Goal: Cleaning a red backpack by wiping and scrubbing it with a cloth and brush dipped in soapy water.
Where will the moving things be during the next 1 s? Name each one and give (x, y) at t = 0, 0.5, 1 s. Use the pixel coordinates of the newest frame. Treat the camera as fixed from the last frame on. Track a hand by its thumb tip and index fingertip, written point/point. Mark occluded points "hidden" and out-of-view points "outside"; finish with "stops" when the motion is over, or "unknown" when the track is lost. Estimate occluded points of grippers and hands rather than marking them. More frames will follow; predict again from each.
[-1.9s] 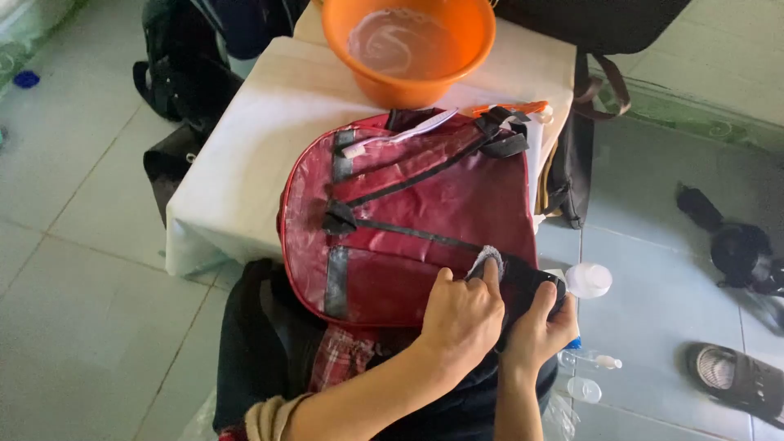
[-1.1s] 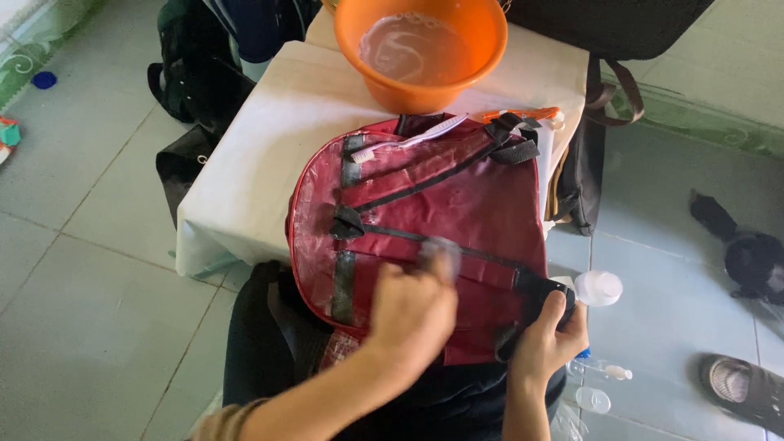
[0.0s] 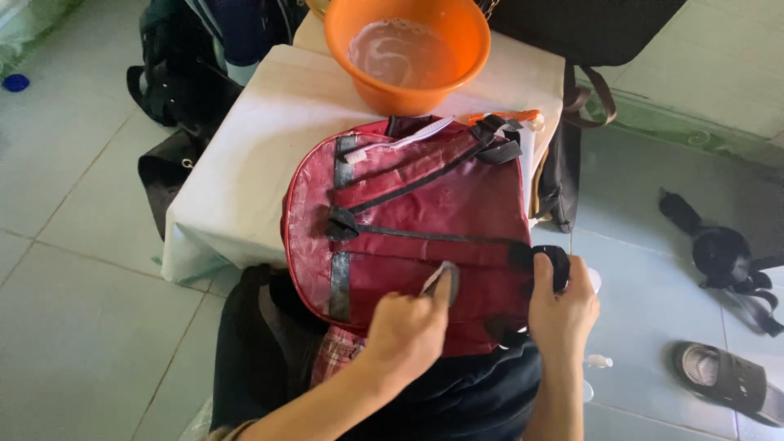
small grey cloth: (443, 281) (429, 263) (458, 314)
left hand: (426, 305)/(435, 260) (417, 289)/(421, 242) (433, 335)/(450, 287)
right hand: (544, 263)/(549, 269) (529, 214)/(534, 224) (526, 214)/(538, 233)

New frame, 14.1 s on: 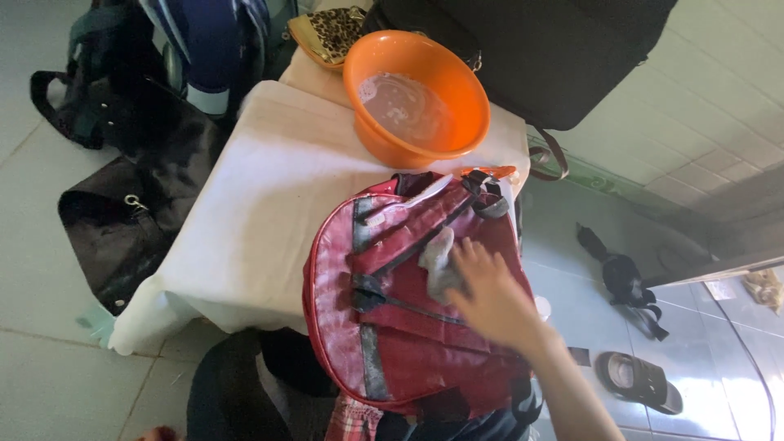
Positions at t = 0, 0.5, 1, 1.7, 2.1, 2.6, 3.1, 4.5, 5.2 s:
red backpack: (416, 300) (419, 299) (418, 289) (421, 292) (419, 290) (420, 292) (416, 290) (422, 291) (429, 287)
small grey cloth: (440, 263) (400, 284) (400, 284) (400, 284) (414, 273) (446, 226) (516, 313) (488, 237) (514, 344)
right hand: (452, 291)/(453, 248) (418, 302)/(409, 254) (491, 347)/(505, 299) (470, 383)/(494, 335) (470, 381)/(530, 323) (468, 381)/(536, 323) (465, 383)/(538, 327) (476, 385)/(542, 319) (475, 388)/(570, 325)

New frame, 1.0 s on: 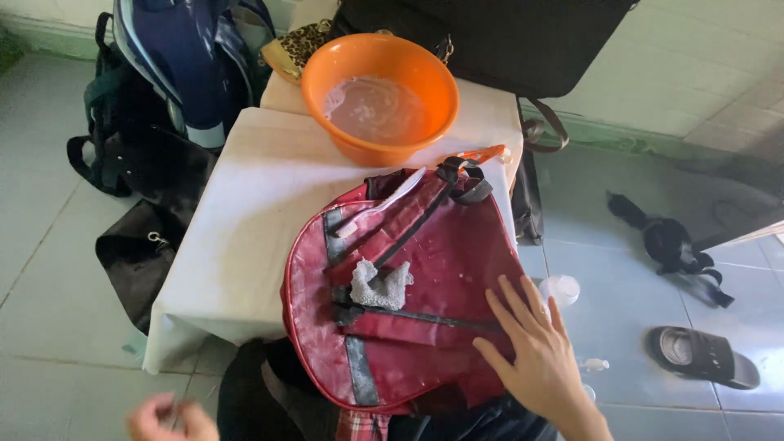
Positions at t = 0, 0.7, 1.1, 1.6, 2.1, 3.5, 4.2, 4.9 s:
red backpack: (404, 294) (414, 297) (411, 294) (411, 297) (408, 294) (411, 295) (416, 291) (420, 289)
small grey cloth: (380, 285) (380, 285) (396, 279) (433, 229) (504, 309) (477, 235) (512, 342) (500, 313)
left hand: (182, 404)/(168, 400) (368, 218)/(382, 213) (389, 302)/(407, 283) (432, 248)/(447, 227) (494, 342)/(521, 327) (467, 266)/(484, 219) (478, 357)/(527, 337) (489, 334)/(504, 291)
right hand: (479, 346)/(490, 296) (470, 385)/(491, 334) (471, 383)/(531, 319) (466, 383)/(536, 318) (466, 385)/(540, 323) (475, 386)/(541, 314) (473, 389)/(568, 318) (480, 387)/(566, 317)

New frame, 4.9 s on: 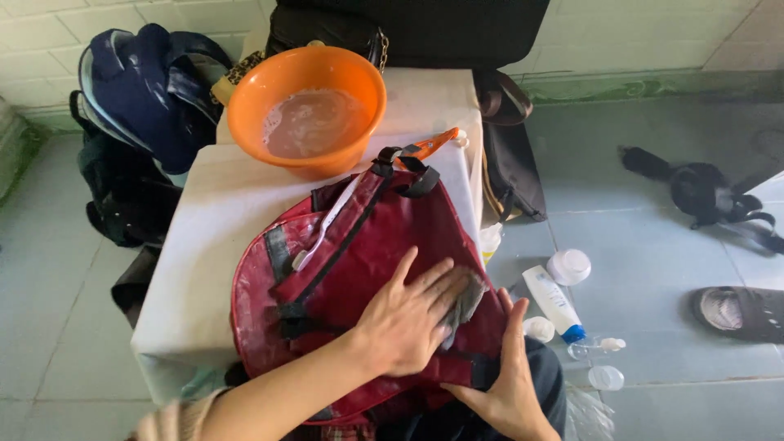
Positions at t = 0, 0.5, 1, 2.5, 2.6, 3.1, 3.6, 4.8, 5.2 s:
small grey cloth: (461, 303) (428, 197) (424, 189) (426, 307) (432, 292) (379, 305) (293, 321) (299, 344) (323, 362)
left hand: (447, 328)/(460, 278) (422, 228)/(418, 198) (413, 213)/(419, 178) (442, 373)/(457, 323) (441, 343)/(455, 304) (390, 353)/(401, 305) (276, 360)/(282, 332) (308, 369)/(307, 346) (338, 384)/(333, 360)
right hand: (443, 386)/(525, 298) (454, 371)/(498, 295) (464, 366)/(501, 302) (456, 377)/(510, 303) (458, 385)/(508, 301) (456, 393)/(510, 300) (467, 406)/(504, 298) (364, 388)/(364, 320) (358, 350)/(363, 312)

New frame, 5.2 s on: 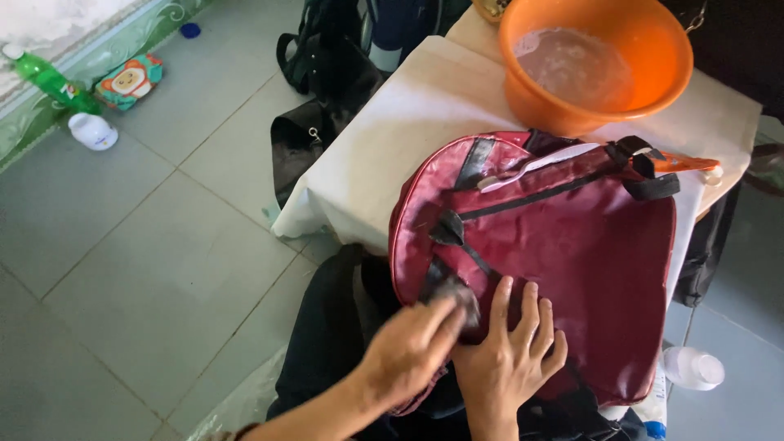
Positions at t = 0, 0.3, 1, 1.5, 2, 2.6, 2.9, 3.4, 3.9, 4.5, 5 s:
red backpack: (534, 267) (534, 265) (538, 269) (535, 267) (532, 259) (526, 259) (508, 243) (518, 254) (520, 267) stops
small grey cloth: (452, 300) (434, 285) (441, 248) (448, 278) (498, 274) (504, 299) (547, 333) (628, 397) (539, 318) (508, 309) (453, 269)
left hand: (453, 328)/(464, 305) (444, 330)/(452, 302) (449, 265)/(439, 205) (459, 284)/(483, 261) (497, 298)/(528, 275) (497, 293)/(521, 264) (612, 384)/(642, 354) (611, 380)/(639, 368) (532, 304)/(555, 300) (513, 293)/(518, 289) (440, 273)/(465, 249)
right hand: (474, 309)/(507, 281) (465, 311)/(507, 278) (432, 323)/(506, 281) (427, 336)/(505, 284) (485, 380)/(547, 316) (578, 394)/(643, 359) (605, 417)/(669, 357) (633, 439)/(734, 387) (639, 430)/(740, 386) (648, 421)/(726, 376) (650, 427)/(719, 371)

